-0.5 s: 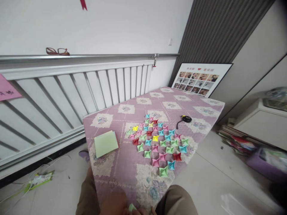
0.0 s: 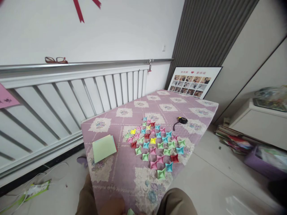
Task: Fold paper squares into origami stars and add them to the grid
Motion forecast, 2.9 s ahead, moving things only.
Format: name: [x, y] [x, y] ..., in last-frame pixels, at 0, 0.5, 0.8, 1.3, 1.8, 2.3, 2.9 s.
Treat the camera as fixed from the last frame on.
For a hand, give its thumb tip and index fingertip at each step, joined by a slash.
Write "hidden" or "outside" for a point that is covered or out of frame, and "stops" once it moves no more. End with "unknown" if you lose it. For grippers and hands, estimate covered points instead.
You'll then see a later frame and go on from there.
light green origami star: [130, 212] [128, 213] [127, 213] outside [125, 210] [124, 197] [126, 197]
left hand: [120, 204]/[120, 199] [122, 213]/[122, 212] outside outside [122, 208]/[123, 211] [116, 198]/[117, 200] [118, 200]/[121, 201]

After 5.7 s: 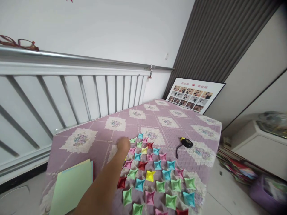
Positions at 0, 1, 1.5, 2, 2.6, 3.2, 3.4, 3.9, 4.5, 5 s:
stack of paper squares: [73, 186] [73, 186] [73, 186] [73, 186] [73, 186] [73, 186] [73, 186] [70, 184] [67, 182] [66, 181]

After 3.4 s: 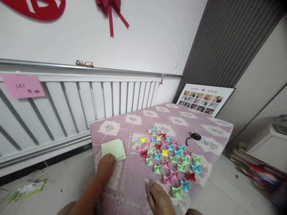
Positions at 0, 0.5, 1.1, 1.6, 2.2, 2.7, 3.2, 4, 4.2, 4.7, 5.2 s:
lavender paper square: hidden hidden [120, 154] [120, 154] [120, 155] [121, 156] [122, 154] [123, 153] [125, 148] [128, 146] [134, 186]
left hand: [115, 160]/[115, 161] [114, 157]/[114, 159] [113, 155]/[113, 157] [112, 154]/[112, 156] [113, 155]/[113, 156] [114, 156]/[114, 156] [113, 155]/[114, 155] [115, 158]/[116, 155] [115, 158]/[115, 155] [115, 157]/[115, 156] [112, 161]/[118, 157]
right hand: [149, 192]/[147, 195] [148, 191]/[145, 193] [140, 183]/[139, 182] [125, 152]/[126, 153] [121, 152]/[125, 152] [123, 152]/[125, 154] [123, 149]/[125, 153] [125, 151]/[125, 154] [125, 149]/[126, 152] [132, 146]/[134, 148] [143, 181]/[146, 180]

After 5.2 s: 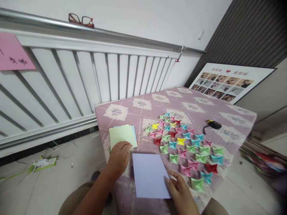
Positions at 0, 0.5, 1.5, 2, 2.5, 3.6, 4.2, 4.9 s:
lavender paper square: [150, 176] [155, 193] [148, 180] [148, 180] [148, 180] [148, 180] [148, 180] [150, 189]
left hand: [126, 150]/[132, 146] outside/[154, 210] [116, 141]/[113, 133] [118, 141]/[112, 134] [118, 126]/[118, 123] [114, 126]/[109, 121] [136, 163]/[136, 151] outside/[155, 214]
right hand: [165, 176]/[166, 172] [173, 193]/[168, 186] [132, 135]/[135, 129] [128, 133]/[130, 126] [132, 146]/[128, 133] [128, 133]/[130, 125] [147, 154]/[142, 148] [168, 214]/[157, 194]

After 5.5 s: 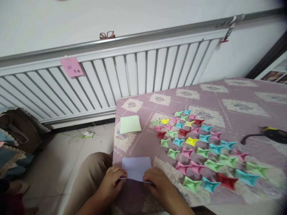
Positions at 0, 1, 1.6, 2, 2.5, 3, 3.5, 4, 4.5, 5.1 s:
left hand: [123, 178]/[127, 178] [121, 169]/[119, 153] [140, 201]/[139, 171] [140, 200]/[139, 171] [141, 200]/[140, 171] [141, 201]/[140, 170] [141, 202]/[140, 170] [139, 202]/[144, 174] [134, 184]/[140, 178] [128, 187]/[135, 178]
right hand: [146, 183]/[144, 184] [146, 167]/[147, 159] [147, 163]/[147, 156] [147, 162]/[147, 155] [148, 162]/[146, 156] [148, 162]/[146, 157] [148, 163]/[146, 158] [151, 165]/[150, 158] [139, 182]/[135, 177] [143, 177]/[139, 177]

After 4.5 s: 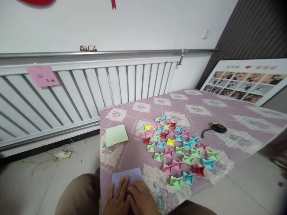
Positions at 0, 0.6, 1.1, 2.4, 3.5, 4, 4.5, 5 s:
lavender paper square: [127, 179] [127, 180] [125, 181] [125, 180] [126, 180] [123, 198] [124, 197] [124, 195]
left hand: [125, 200]/[131, 190] [120, 206]/[126, 192] [111, 204]/[119, 194] [105, 209]/[112, 196] [114, 190]/[114, 190] outside/[115, 201] [113, 209]/[114, 213] [116, 200]/[113, 207]
right hand: [131, 196]/[126, 191] [135, 188]/[130, 190] [129, 191]/[131, 186] [135, 193]/[134, 186] [121, 191]/[119, 193] [135, 211]/[130, 213] [133, 209]/[130, 206] [131, 199]/[133, 192]

